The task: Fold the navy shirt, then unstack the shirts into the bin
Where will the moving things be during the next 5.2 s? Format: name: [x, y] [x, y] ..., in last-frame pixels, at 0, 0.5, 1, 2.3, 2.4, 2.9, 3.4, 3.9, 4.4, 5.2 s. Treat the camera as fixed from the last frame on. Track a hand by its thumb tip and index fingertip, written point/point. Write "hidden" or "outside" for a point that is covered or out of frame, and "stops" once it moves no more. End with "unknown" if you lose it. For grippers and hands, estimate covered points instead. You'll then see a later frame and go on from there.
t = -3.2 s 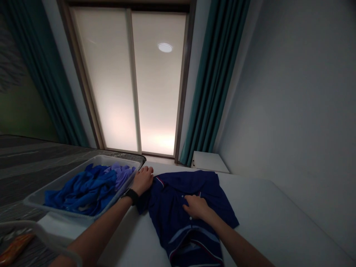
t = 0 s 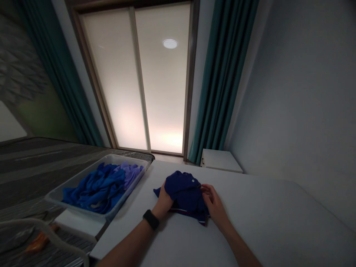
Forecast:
navy polo shirt: [185, 194] [118, 143] [108, 177] [98, 178] stops
left hand: [178, 186]/[177, 178] [111, 136]/[110, 132] [91, 187]/[93, 171] [131, 174]/[139, 164] [134, 179]/[141, 172] [132, 178]/[140, 175] [189, 190]/[194, 193] [188, 194]/[192, 196] stops
right hand: [203, 194]/[201, 188] [201, 200]/[199, 192] [201, 201]/[200, 192] [201, 202]/[198, 198] [201, 201]/[198, 198] [201, 201]/[198, 199] [208, 196]/[203, 193] [207, 195]/[203, 193] [206, 198]/[200, 198] [205, 199]/[199, 198]

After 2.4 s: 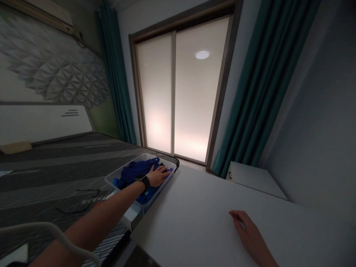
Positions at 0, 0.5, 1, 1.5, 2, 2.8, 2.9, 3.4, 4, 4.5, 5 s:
left hand: [166, 178]/[171, 173] [164, 177]/[170, 176] [223, 203]/[227, 208] [219, 207]/[223, 211] [219, 209]/[224, 213] [219, 208]/[224, 213] [219, 209]/[224, 213] [219, 209]/[224, 213] [219, 209]/[224, 213] [217, 214]/[223, 218] [179, 198]/[183, 201]
right hand: [234, 219]/[230, 214] [235, 219]/[230, 215] [244, 215]/[238, 211] [242, 214]/[236, 210] [240, 218]/[233, 215] [240, 218]/[232, 215] [240, 218]/[232, 216] [240, 218]/[232, 216] [240, 219]/[232, 216] [237, 220]/[230, 219] [212, 222]/[206, 222]

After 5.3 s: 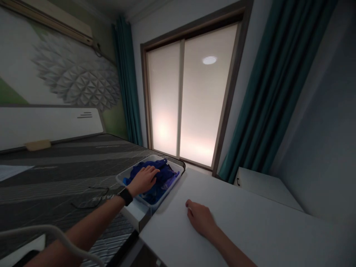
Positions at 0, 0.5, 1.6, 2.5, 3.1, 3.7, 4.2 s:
navy polo shirt: [155, 173] [155, 173] [163, 177] [182, 187] [188, 188] [212, 198] [236, 212]
left hand: [155, 177]/[160, 173] [138, 180]/[139, 172] [139, 182]/[138, 170] [138, 181]/[139, 172] [174, 183]/[176, 181] [205, 191]/[208, 192] [221, 200]/[227, 193]
right hand: [191, 209]/[187, 207] [168, 179]/[165, 178] [176, 160]/[174, 159] [191, 173]/[192, 175] [192, 193]/[188, 183] [214, 209]/[208, 194] [243, 223]/[234, 205]

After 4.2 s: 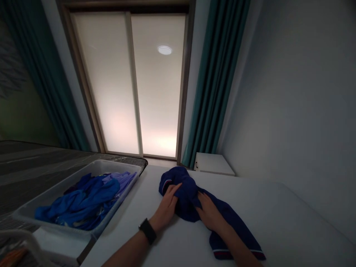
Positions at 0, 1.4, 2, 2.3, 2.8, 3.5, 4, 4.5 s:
navy polo shirt: [190, 199] [195, 206] [198, 202] [204, 196] [209, 195] [200, 194] [202, 198] [192, 209]
left hand: [177, 192]/[183, 183] [172, 191]/[177, 191] [171, 190]/[171, 193] [162, 179]/[163, 181] [176, 202]/[179, 185] [153, 182]/[157, 179] [187, 209]/[191, 196] [169, 192]/[169, 185]
right hand: [197, 205]/[190, 192] [220, 197]/[209, 185] [202, 206]/[193, 205] [223, 194]/[218, 194] [198, 209]/[191, 193] [217, 193]/[210, 189] [203, 202]/[195, 196] [202, 207]/[196, 201]

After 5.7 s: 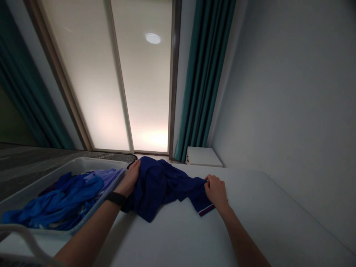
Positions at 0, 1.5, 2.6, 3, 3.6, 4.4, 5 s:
navy polo shirt: [164, 185] [182, 184] [171, 185] [171, 183] [173, 186] stops
left hand: [144, 159]/[146, 160] [151, 179]/[152, 185] [145, 164]/[146, 159] [151, 179]/[154, 180] [162, 203]/[169, 192] [147, 173]/[154, 179] [157, 185]/[159, 189]
right hand: [208, 180]/[204, 180] [197, 159]/[192, 155] [202, 171]/[199, 163] [179, 197]/[174, 192] [193, 171]/[188, 167] [185, 168]/[182, 169] [190, 183]/[187, 184]

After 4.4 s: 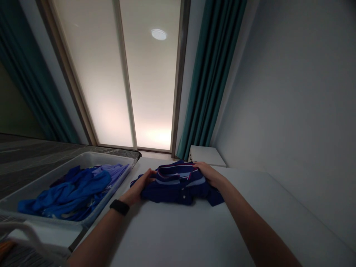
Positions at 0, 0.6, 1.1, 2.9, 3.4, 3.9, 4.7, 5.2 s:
navy polo shirt: [177, 185] [179, 186] [182, 196] [180, 176] [187, 171] [181, 169] [194, 143] [186, 156]
left hand: [154, 170]/[160, 177] [164, 182]/[165, 186] [174, 174]/[183, 171] [181, 165]/[181, 170] [169, 172]/[165, 177] [176, 164]/[175, 161] [178, 137]/[181, 139] [169, 152]/[172, 157]
right hand: [192, 167]/[188, 168] [196, 182]/[193, 183] [203, 176]/[196, 167] [195, 191]/[190, 187] [191, 177]/[185, 166] [195, 181]/[187, 174] unknown

